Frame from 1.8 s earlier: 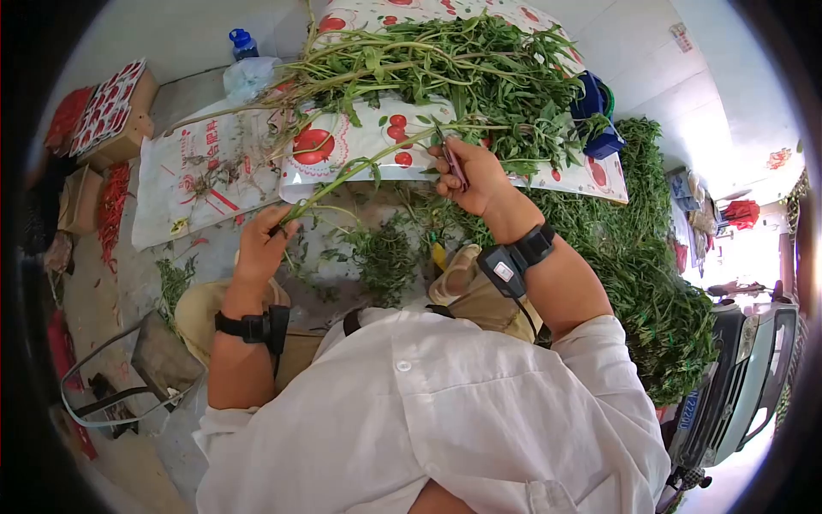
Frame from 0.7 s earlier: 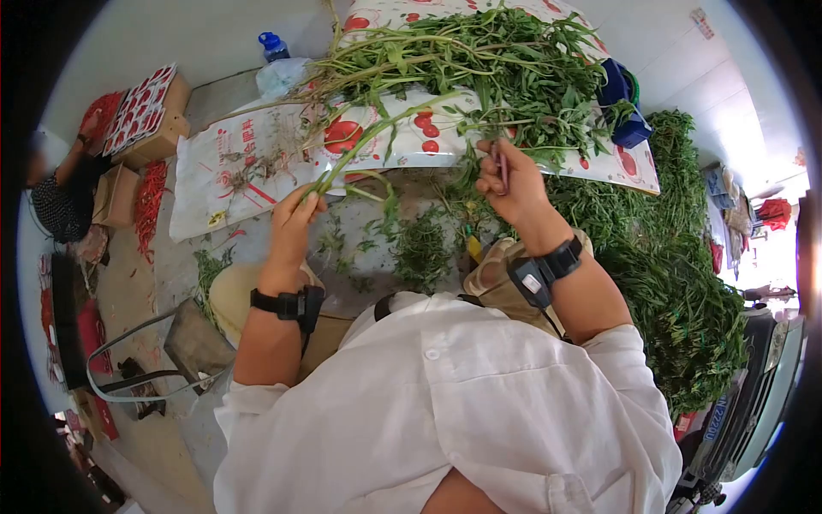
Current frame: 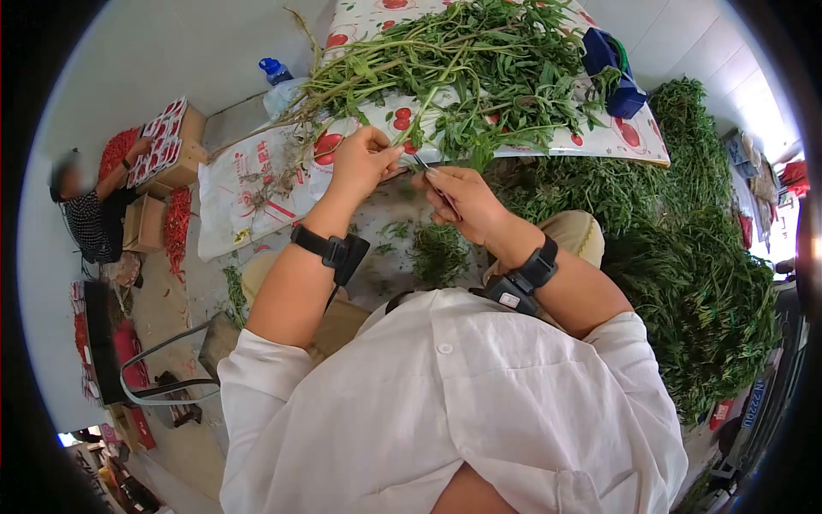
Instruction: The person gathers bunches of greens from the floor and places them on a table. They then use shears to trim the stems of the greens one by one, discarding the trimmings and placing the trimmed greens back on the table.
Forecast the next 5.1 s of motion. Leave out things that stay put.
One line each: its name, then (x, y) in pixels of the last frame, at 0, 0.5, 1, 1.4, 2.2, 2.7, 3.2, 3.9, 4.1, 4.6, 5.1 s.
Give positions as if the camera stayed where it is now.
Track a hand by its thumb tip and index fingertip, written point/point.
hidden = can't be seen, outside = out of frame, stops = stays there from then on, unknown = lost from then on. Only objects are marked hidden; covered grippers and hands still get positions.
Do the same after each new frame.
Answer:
small pink-handled shears: (437, 186) (415, 165) (413, 165) (408, 160) (408, 158) (403, 161) (405, 163) (453, 203) (463, 212) (467, 219) (521, 209)
slender green stem: (428, 103) (431, 107) (434, 106) (438, 104) (443, 101) (440, 102) (437, 95) (451, 86) (456, 66) (512, 53) (543, 112)
left hand: (399, 152)/(393, 142) (389, 158)/(387, 148) (392, 158)/(382, 148) (393, 161)/(384, 145) (395, 162)/(385, 150) (395, 167)/(385, 158) (393, 172)/(382, 164) (409, 144)/(400, 137) (403, 130)/(395, 127) (463, 102)/(457, 94) (482, 118)/(477, 102)
right hand: (431, 172)/(417, 186) (418, 165)/(416, 184) (417, 170)/(410, 186) (413, 158)/(409, 180) (413, 152)/(409, 179) (409, 158)/(405, 182) (410, 163)/(410, 186) (459, 202)/(456, 223) (468, 209)/(464, 230) (472, 219)/(467, 238) (515, 219)/(513, 221)

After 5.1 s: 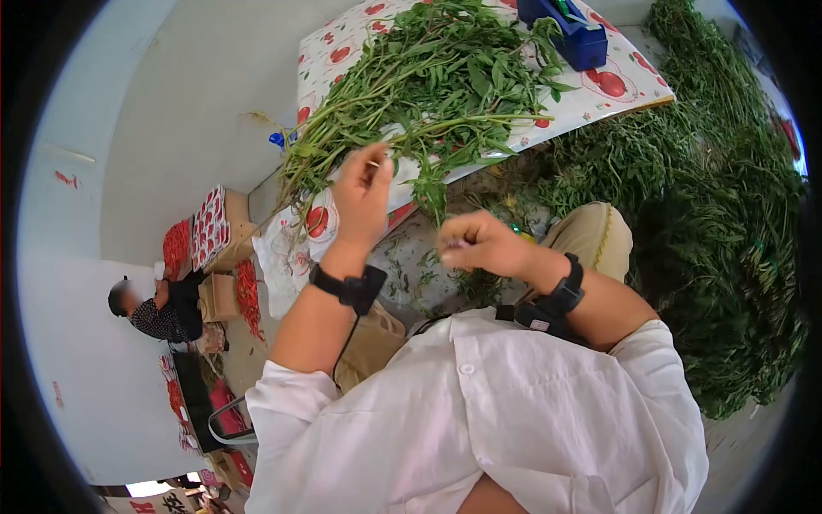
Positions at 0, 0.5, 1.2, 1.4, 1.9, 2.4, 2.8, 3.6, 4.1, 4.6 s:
small pink-handled shears: (452, 244) (664, 21) (520, 44) (507, 48) (488, 55) (457, 100) (395, 137) (411, 105) (411, 103) (375, 139)
slender green stem: (462, 121) (433, 130) (433, 130) (433, 130) (433, 130) (433, 130) hidden hidden hidden hidden
thick branching leafy stalk: hidden hidden hidden hidden (303, 108) (303, 108) (303, 108) (339, 96) stops
left hand: (391, 166)/(386, 149) (466, 213)/(530, 206) (442, 236)/(521, 212) (405, 229)/(501, 207) (324, 137)/(313, 124) (283, 114)/(286, 116) (298, 136)/(302, 135) (308, 170)/(312, 160) (308, 168)/(312, 158) (328, 137)/(334, 127)
right hand: (441, 260)/(450, 258) (713, 58)/(632, 74) unknown

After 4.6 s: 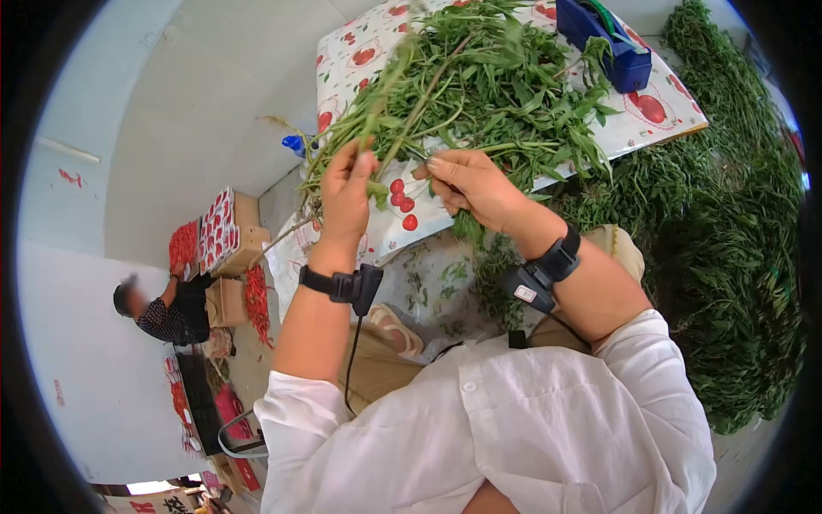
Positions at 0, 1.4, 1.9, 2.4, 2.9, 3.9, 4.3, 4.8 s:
small pink-handled shears: (424, 161) (403, 189) (423, 195) (420, 200) (420, 203) (491, 122) (491, 124) (498, 121)
thick branching leafy stalk: (408, 122) (402, 153) (424, 163) (426, 153) (415, 125) (376, 95) (352, 106) (303, 99)
left hand: (368, 154)/(373, 142) (361, 205)/(356, 191) (379, 214)/(380, 194) (379, 211)/(376, 194) (362, 199)/(357, 183) (302, 170)/(315, 169) (250, 181)/(263, 177) (194, 190)/(207, 183)
right hand: (435, 159)/(421, 176) (413, 197)/(414, 215) (422, 194)/(415, 211) (423, 200)/(413, 217) (426, 203)/(417, 222) (473, 126)/(467, 126) (470, 131)/(470, 131) (476, 129)/(477, 123)

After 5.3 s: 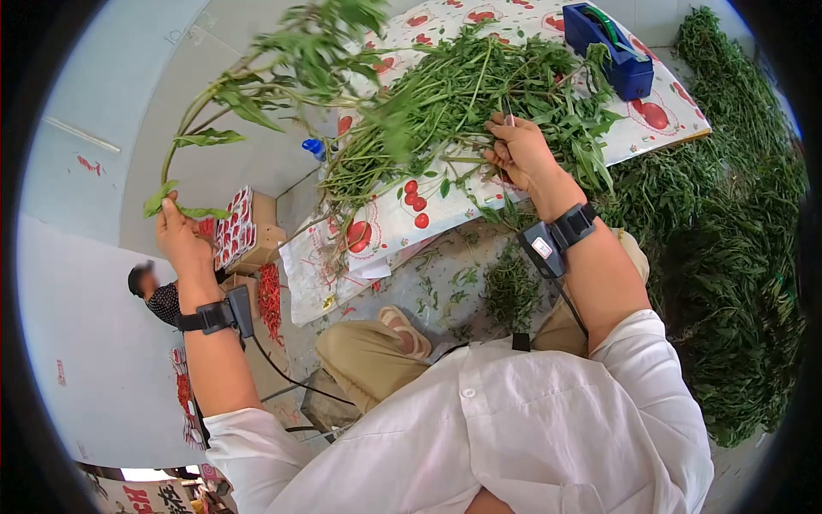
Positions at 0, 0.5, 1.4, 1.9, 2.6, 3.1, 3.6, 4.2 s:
small pink-handled shears: (510, 122) (509, 119) (474, 162) (487, 133) (470, 128) (448, 127) (445, 121) (457, 117)
thick branching leafy stalk: (244, 80) (217, 37) (397, 73) (397, 86) (405, 109) (407, 110) (402, 106) (354, 98)
left hand: (166, 198)/(177, 192) (168, 172)/(180, 164) (337, 197)/(351, 194) (350, 211)/(365, 210) (358, 220)/(375, 221) (367, 227)/(388, 228) (364, 226)/(384, 226) (332, 214)/(349, 213)
right hand: (493, 129)/(491, 119) (491, 126)/(482, 117) (474, 137)/(454, 144) (487, 107)/(469, 116) (471, 122)/(456, 130) (450, 125)/(438, 138) (446, 118)/(436, 128) (462, 115)/(447, 128)

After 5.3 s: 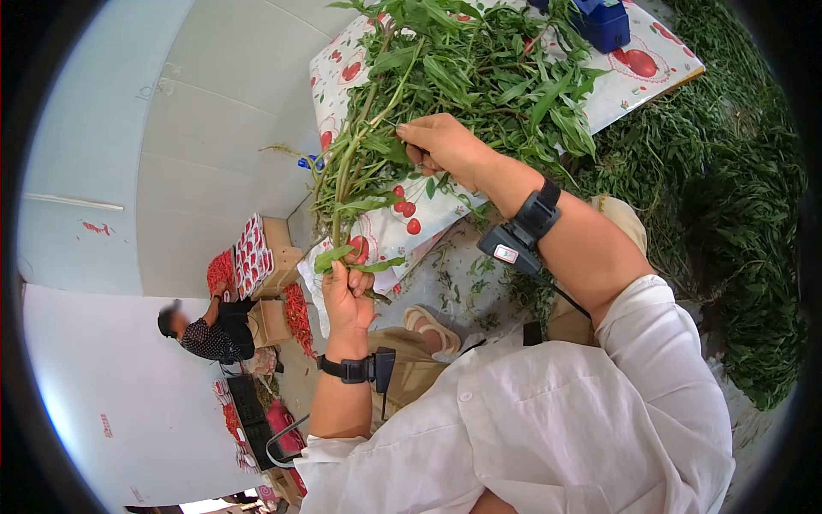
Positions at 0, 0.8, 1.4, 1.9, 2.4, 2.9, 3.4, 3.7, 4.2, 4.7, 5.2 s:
small pink-handled shears: (401, 131) (431, 159) (397, 165) (451, 149) (409, 182) (429, 175) (413, 157) (395, 185) (413, 149) (398, 171) (391, 186)
thick branching leafy stalk: (360, 128) (359, 140) (365, 139) (371, 143) (377, 156) (372, 189) (367, 188) (371, 182) (371, 190) (378, 190) (371, 183)
left hand: (330, 260)/(351, 259) (315, 257)/(329, 254) (327, 253)/(337, 243) (324, 256)/(334, 252) (315, 280)/(319, 274) (313, 298)/(315, 292) (311, 295)/(314, 290) (314, 294)/(317, 288) (318, 295)/(319, 289) (325, 294)/(330, 288) (326, 286)/(330, 282)
right hand: (399, 128)/(405, 151) (423, 147)/(419, 166) (398, 165)/(390, 180) (444, 125)/(431, 138) (404, 163)/(385, 181) (417, 156)/(409, 171) (415, 166)/(407, 172) (405, 187)/(401, 172) (420, 157)/(419, 138) (403, 179)/(401, 163) (398, 193)/(396, 189)

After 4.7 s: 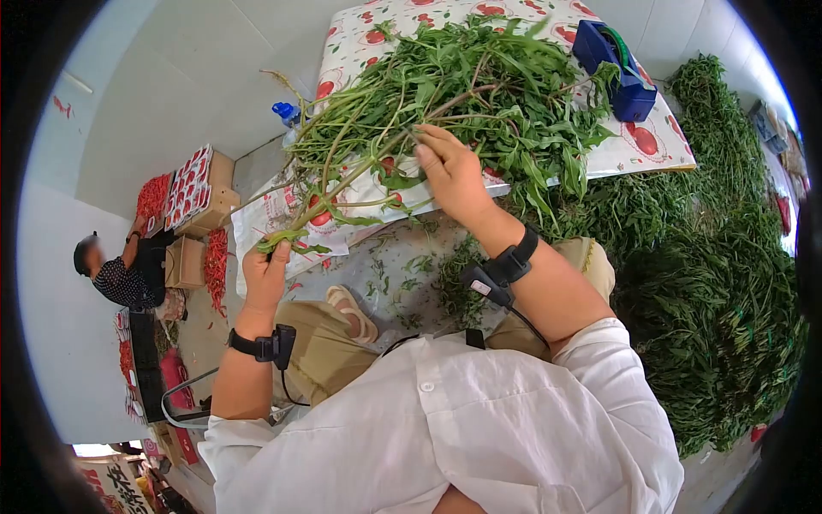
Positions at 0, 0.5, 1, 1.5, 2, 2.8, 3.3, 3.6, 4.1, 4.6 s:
small pink-handled shears: (416, 141) (407, 153) (443, 135) (442, 126) (453, 122) (455, 142) (447, 127) (461, 143) (410, 171) (408, 183)
left hand: (286, 242)/(290, 237) (291, 233)/(294, 231) (282, 241)/(287, 236) (288, 253)/(291, 245) (279, 251)/(282, 245) (276, 254)/(276, 250) (274, 253)/(273, 249) (267, 247)/(267, 243) (271, 242)/(272, 237) (313, 216)/(317, 210)
right hand: (419, 151)/(420, 135) (414, 162)/(406, 158) (449, 135)/(437, 145) (443, 130)/(428, 138) (453, 127)/(439, 135) (453, 122)/(438, 136) (449, 126)/(443, 148) (460, 123)/(447, 141) (412, 163)/(405, 186) (403, 170)/(389, 190)

